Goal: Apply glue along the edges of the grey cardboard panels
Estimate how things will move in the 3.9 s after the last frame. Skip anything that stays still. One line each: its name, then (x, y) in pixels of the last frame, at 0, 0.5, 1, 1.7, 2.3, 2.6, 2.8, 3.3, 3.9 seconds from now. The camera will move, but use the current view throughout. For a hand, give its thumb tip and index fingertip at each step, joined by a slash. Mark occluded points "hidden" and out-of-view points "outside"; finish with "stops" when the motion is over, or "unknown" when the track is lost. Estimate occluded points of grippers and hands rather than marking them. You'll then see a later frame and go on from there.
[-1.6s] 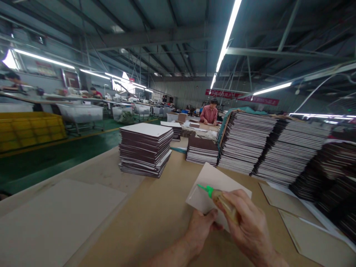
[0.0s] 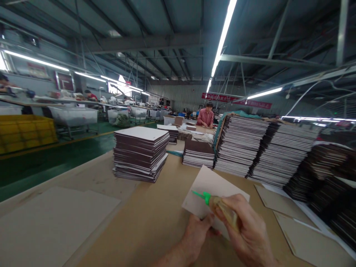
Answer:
grey cardboard panel: (214, 197) (214, 196) (215, 204) (215, 204) (216, 206) (217, 206) (218, 206) (220, 207) (221, 206)
glue bottle with green nozzle: (222, 210) (221, 209) (237, 186) (235, 190) (245, 193) (249, 196) (253, 199) (271, 213) (283, 219)
left hand: (215, 213)/(216, 210) (215, 214)/(215, 208) (217, 216)/(214, 206) (216, 215)/(213, 206) (215, 216)/(214, 211) (219, 216)/(215, 208) (221, 218)/(218, 216) (223, 220)/(219, 218) (225, 221)/(222, 222)
right hand: (222, 213)/(217, 206) (221, 211)/(217, 206) (237, 188)/(237, 180) (234, 193)/(231, 186) (242, 192)/(240, 186) (248, 195)/(244, 190) (254, 200)/(251, 195) (268, 209)/(265, 203) (279, 216)/(275, 209)

